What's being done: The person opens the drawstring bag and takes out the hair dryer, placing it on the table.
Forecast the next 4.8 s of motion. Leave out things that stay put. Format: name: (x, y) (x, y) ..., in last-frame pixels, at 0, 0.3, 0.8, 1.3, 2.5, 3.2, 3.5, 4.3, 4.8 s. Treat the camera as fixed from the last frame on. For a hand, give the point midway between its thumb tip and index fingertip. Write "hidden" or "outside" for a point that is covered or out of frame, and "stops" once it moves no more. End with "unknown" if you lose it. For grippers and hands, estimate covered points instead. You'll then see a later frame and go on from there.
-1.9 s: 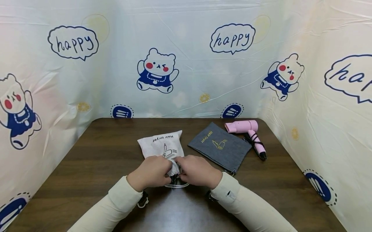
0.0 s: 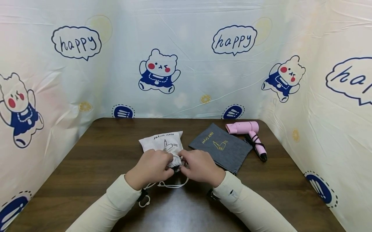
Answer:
left hand: (162, 169) (162, 168) (160, 168) (157, 167) (156, 166) (155, 165) (153, 164) stops
right hand: (174, 162) (174, 162) (175, 161) (176, 160) (178, 159) (179, 160) (181, 160) stops

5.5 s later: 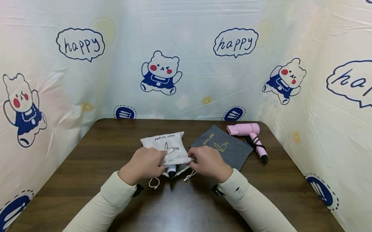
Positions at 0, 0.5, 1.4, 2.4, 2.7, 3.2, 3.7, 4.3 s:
left hand: (152, 165) (153, 166) (150, 169) (149, 172) (149, 173) (149, 177) (149, 177) (156, 175)
right hand: (185, 161) (185, 161) (186, 162) (187, 164) (187, 164) (186, 167) (184, 171) (179, 182)

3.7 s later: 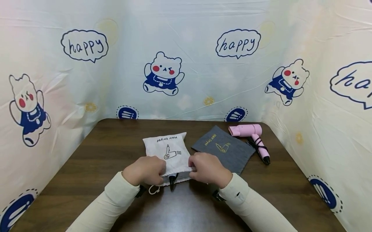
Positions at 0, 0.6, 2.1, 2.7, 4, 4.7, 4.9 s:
white hair dryer with black cord: (173, 178) (173, 178) (176, 178) (181, 176) (185, 170) (188, 169) (188, 169)
left hand: (151, 177) (158, 175) (154, 138) (146, 141) (143, 139) (141, 140) (140, 141)
right hand: (186, 172) (181, 182) (175, 187) (181, 184) (183, 178) (187, 178) (187, 178)

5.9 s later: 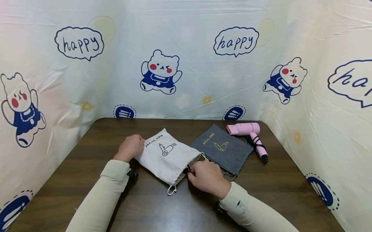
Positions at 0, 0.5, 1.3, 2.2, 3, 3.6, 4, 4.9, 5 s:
left hand: (137, 142) (136, 142) (136, 143) (135, 144) (135, 149) stops
right hand: (188, 177) (189, 178) (192, 180) (194, 182) (195, 182) (196, 182) (197, 183) stops

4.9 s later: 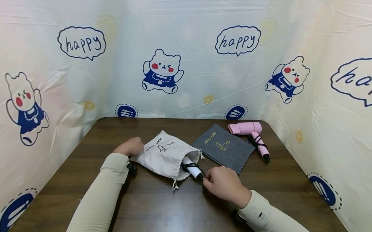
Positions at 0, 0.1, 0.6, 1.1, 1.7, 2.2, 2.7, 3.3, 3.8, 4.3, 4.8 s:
right hand: (201, 183) (201, 183) (204, 184) (205, 182) (208, 183) (206, 180) (191, 174) (192, 175) (195, 175) stops

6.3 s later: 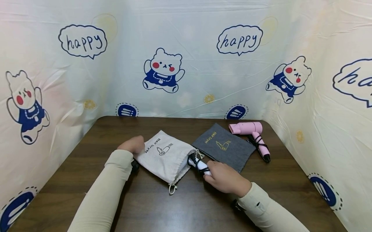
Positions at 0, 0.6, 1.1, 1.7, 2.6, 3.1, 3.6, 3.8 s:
left hand: (135, 148) (136, 142) (137, 141) (137, 141) (136, 141) (136, 142) (136, 141) (133, 140)
right hand: (202, 175) (204, 176) (205, 177) (206, 179) (210, 181) (214, 182) (217, 181) (220, 182)

